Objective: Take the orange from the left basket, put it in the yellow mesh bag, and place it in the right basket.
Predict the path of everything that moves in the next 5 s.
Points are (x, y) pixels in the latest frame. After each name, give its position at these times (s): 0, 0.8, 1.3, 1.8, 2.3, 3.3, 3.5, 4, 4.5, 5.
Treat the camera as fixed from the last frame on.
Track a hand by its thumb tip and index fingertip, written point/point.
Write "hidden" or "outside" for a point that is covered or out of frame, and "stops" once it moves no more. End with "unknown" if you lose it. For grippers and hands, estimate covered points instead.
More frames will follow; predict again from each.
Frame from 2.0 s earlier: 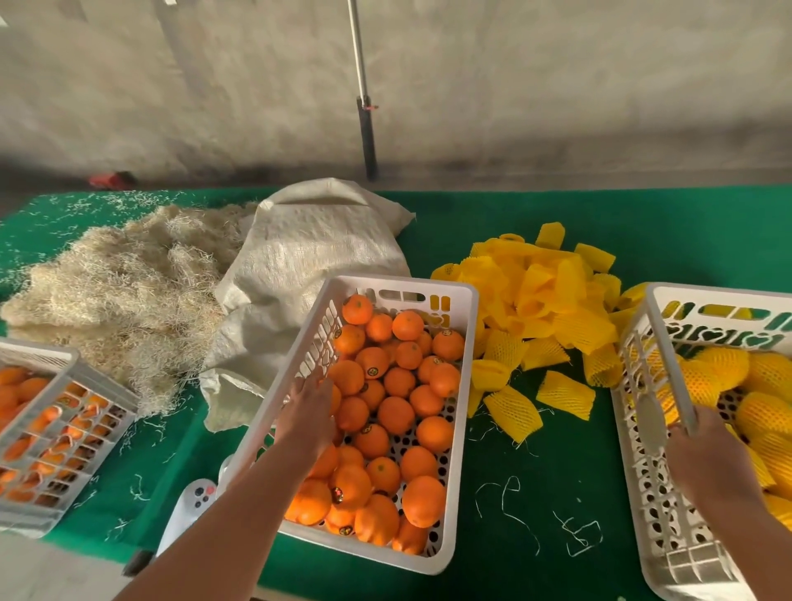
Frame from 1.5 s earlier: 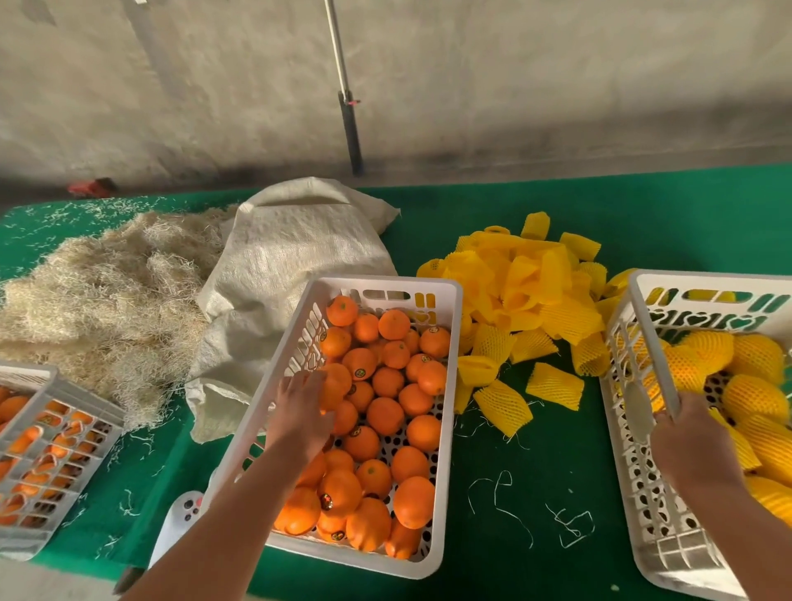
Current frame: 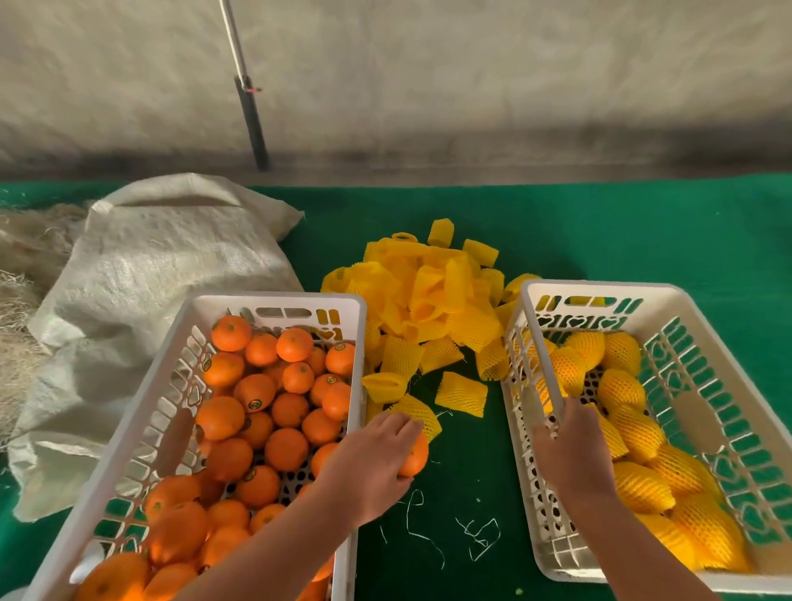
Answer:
orange: (407, 454) (411, 464) (410, 461) (409, 457) (408, 457) (433, 430) (444, 401) (425, 383) (395, 351) (400, 355)
yellow foam mesh sleeve: (385, 387) (385, 387) (387, 378) (442, 411) (440, 418) (437, 386) (446, 364) (445, 365) (437, 370) (439, 384)
left hand: (418, 476)/(425, 420) (415, 479)/(423, 432) (416, 479)/(426, 429) (420, 496)/(425, 439) (414, 490)/(419, 437) (461, 466)/(451, 402) (469, 428)/(459, 370) (446, 392)/(431, 355) (384, 339)/(402, 333) (398, 348)/(406, 334)
right hand: (539, 424)/(558, 414) (421, 416)/(391, 395) (411, 396)/(398, 379) (457, 404)/(451, 401) (442, 433)/(433, 384) (438, 368)/(442, 370) (449, 354)/(454, 371) (446, 370)/(447, 351) (446, 384)/(427, 357) (448, 386)/(433, 375)

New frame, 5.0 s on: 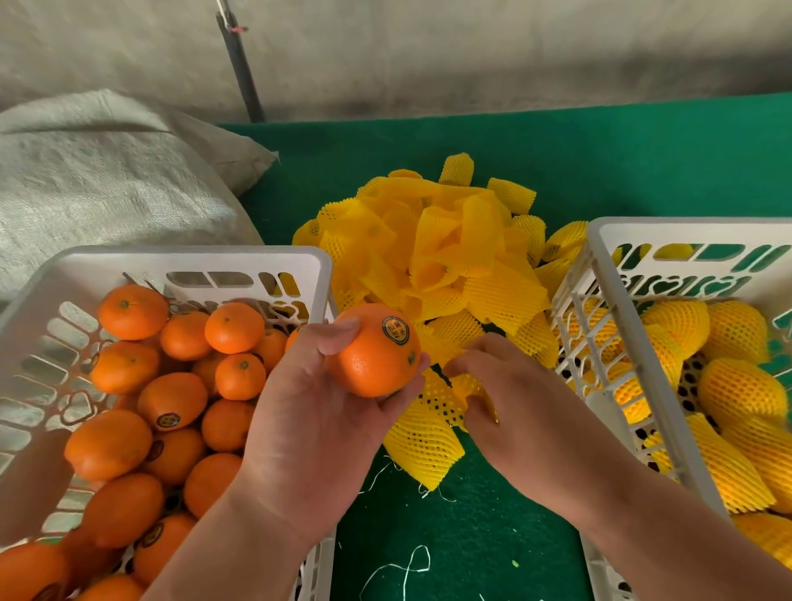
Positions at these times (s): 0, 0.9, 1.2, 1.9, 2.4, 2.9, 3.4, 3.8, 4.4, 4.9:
orange: (374, 349) (421, 379) (431, 379) (408, 360) (438, 364) (463, 353) (458, 365) (465, 358) (492, 331) (401, 339)
yellow foam mesh sleeve: (452, 390) (446, 347) (453, 345) (427, 327) (453, 337) (469, 328) (461, 340) (463, 341) (491, 326) (401, 336)
left hand: (364, 337)/(388, 308) (491, 408)/(407, 320) (457, 417)/(425, 324) (463, 374)/(399, 337) (471, 403)/(412, 331) (481, 397)/(430, 320) (412, 380)/(414, 347) (424, 386)/(428, 312) (460, 404)/(458, 332) (449, 364)/(381, 298)
right hand: (467, 397)/(441, 378) (431, 413)/(422, 356) (444, 413)/(431, 354) (456, 408)/(421, 353) (427, 446)/(481, 266) (442, 386)/(498, 269) (456, 387)/(476, 283) (448, 408)/(484, 273) (469, 388)/(527, 256) (429, 440)/(480, 269)

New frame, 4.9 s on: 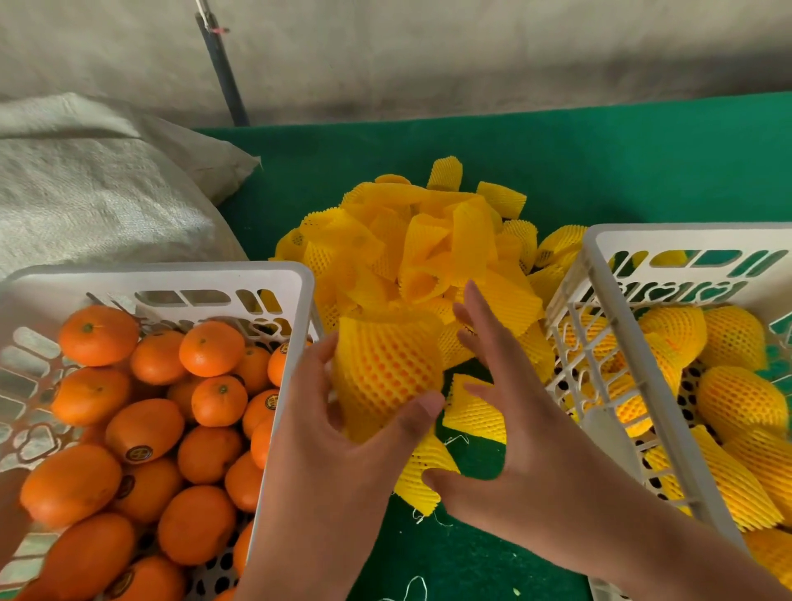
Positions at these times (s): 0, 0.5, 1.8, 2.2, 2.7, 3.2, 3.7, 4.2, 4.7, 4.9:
orange: (389, 372) (461, 374) (660, 494) hidden hidden hidden hidden (682, 543) stops
yellow foam mesh sleeve: (389, 369) (451, 375) (660, 494) hidden hidden hidden hidden (682, 543) stops
yellow foam mesh sleeve: (423, 473) (423, 473) (423, 473) (423, 473) (423, 473) (407, 461) outside outside outside outside
left hand: (443, 402)/(366, 324) (459, 456)/(394, 306) (434, 506)/(431, 471) (430, 499)/(422, 467) (456, 599)/(456, 506) (427, 590)/(434, 490) outside outside outside outside
right hand: (422, 482)/(474, 291) (441, 410)/(472, 326) (671, 488)/(672, 419) (696, 592)/(718, 528) (686, 578)/(719, 559) (690, 588)/(717, 558) (700, 598)/(738, 520) outside outside outside

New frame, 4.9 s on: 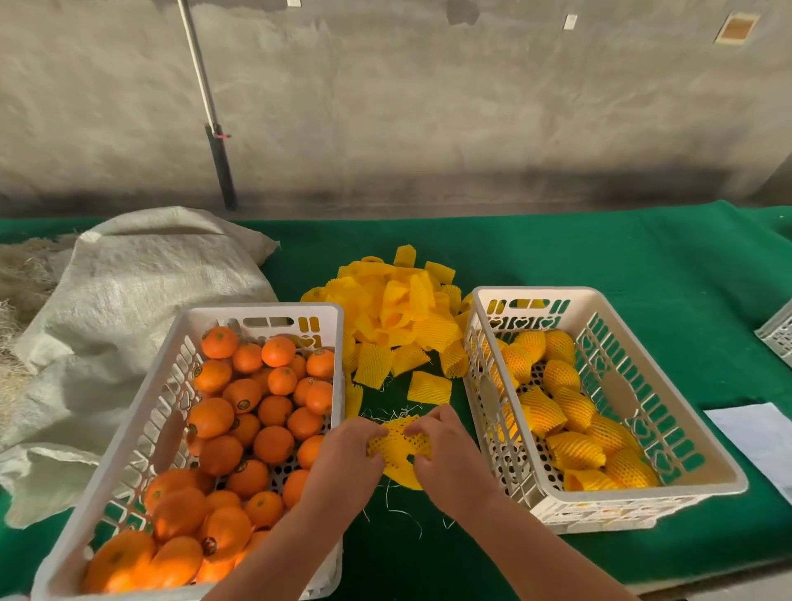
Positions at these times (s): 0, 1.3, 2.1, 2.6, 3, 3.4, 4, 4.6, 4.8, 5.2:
orange: (305, 517) (310, 516) (355, 423) (428, 443) (412, 441) (399, 437) (409, 429) (437, 423) (449, 420) (413, 437)
yellow foam mesh sleeve: (400, 451) (404, 472) (420, 447) (433, 416) (435, 445) (414, 436) (411, 430) (432, 425) (443, 422) (411, 437)
left hand: (382, 449)/(390, 420) (311, 548)/(317, 490) (366, 452)/(349, 393) (444, 466)/(416, 421) (435, 462)/(406, 420) (426, 451)/(384, 404) (407, 474)/(382, 411) (438, 481)/(407, 417) (400, 461)/(402, 440) (420, 430)/(409, 413)
right hand: (417, 454)/(405, 431) (387, 492)/(392, 432) (404, 462)/(414, 403) (411, 475)/(424, 404) (409, 479)/(423, 411) (409, 479)/(402, 416) (391, 472)/(457, 370) (409, 439)/(472, 375) (416, 442)/(479, 367) (393, 487)/(449, 374)

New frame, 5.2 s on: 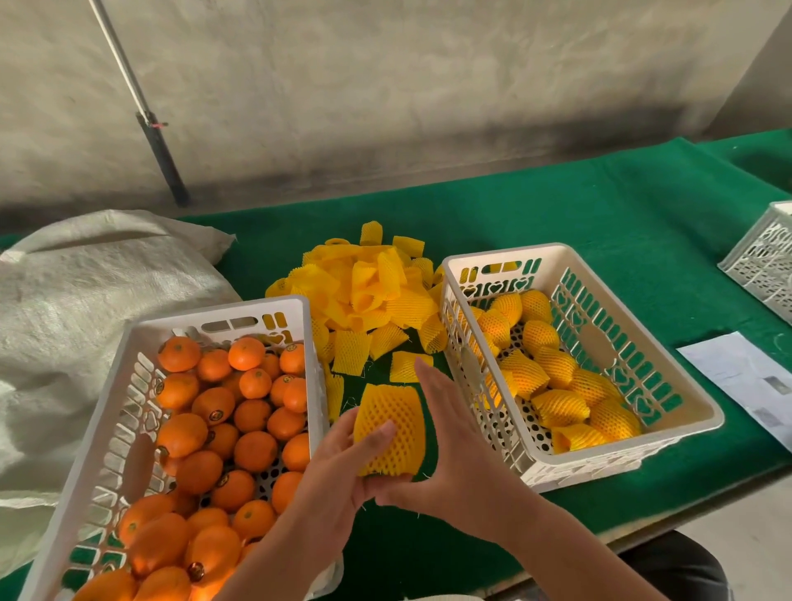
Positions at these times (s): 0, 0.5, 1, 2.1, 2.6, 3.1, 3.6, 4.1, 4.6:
orange: (390, 432) (446, 407) (530, 388) (523, 366) stops
yellow foam mesh sleeve: (390, 430) (444, 406) (530, 388) (523, 366) stops
orange: (160, 544) (160, 544) (160, 544) (160, 544) (160, 544) (160, 544) (159, 543) (158, 542) (275, 414)
left hand: (395, 425)/(385, 404) (403, 467)/(380, 404) (357, 547)/(361, 496) (362, 494)/(361, 494) (358, 495)/(369, 481) (282, 455)/(273, 437) (195, 517)/(199, 507) (184, 532)/(197, 499) (260, 402)/(278, 400)
right hand: (372, 490)/(420, 360) (448, 385)/(455, 370) (517, 399)/(549, 375) (502, 413)/(519, 379) (501, 367)/(508, 365) (483, 403)/(496, 393) stops

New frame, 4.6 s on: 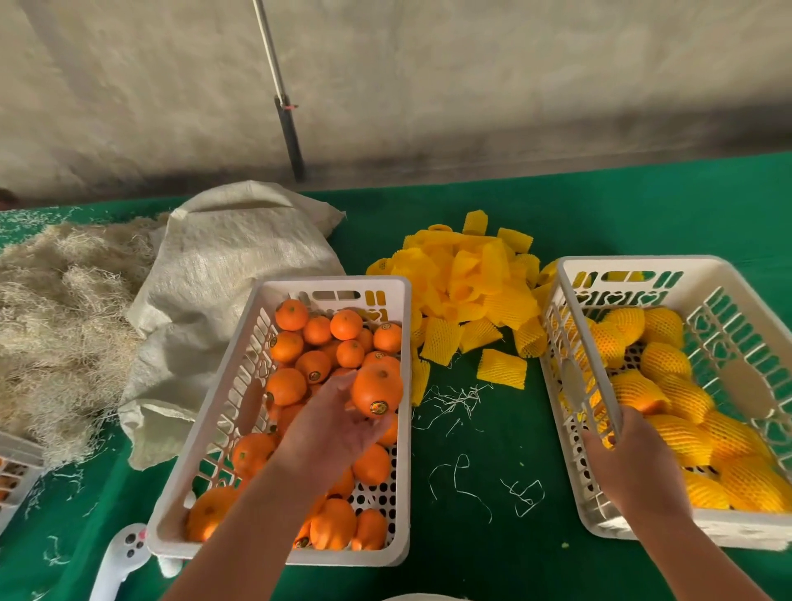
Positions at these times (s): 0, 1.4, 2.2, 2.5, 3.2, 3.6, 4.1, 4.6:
orange: (376, 388) (463, 412) (464, 410) (466, 418) (554, 514) (492, 429) (461, 384) (477, 384)
yellow foam mesh sleeve: (501, 368) (500, 365) (501, 399) (523, 421) (545, 426) (523, 443) (502, 436) (495, 434)
left hand: (363, 374)/(376, 375) (481, 434)/(470, 415) (482, 423)/(471, 391) (486, 428)/(470, 389) (590, 505)/(568, 449) (497, 394)/(481, 406) (449, 354)/(472, 377) (463, 352)/(475, 373)
right hand: (585, 430)/(610, 417) (499, 380)/(498, 370) (512, 394)/(514, 379) (539, 411)/(539, 402) (548, 424)/(556, 420) (545, 473)/(524, 416) (532, 502)/(493, 447) (527, 487)/(490, 445)

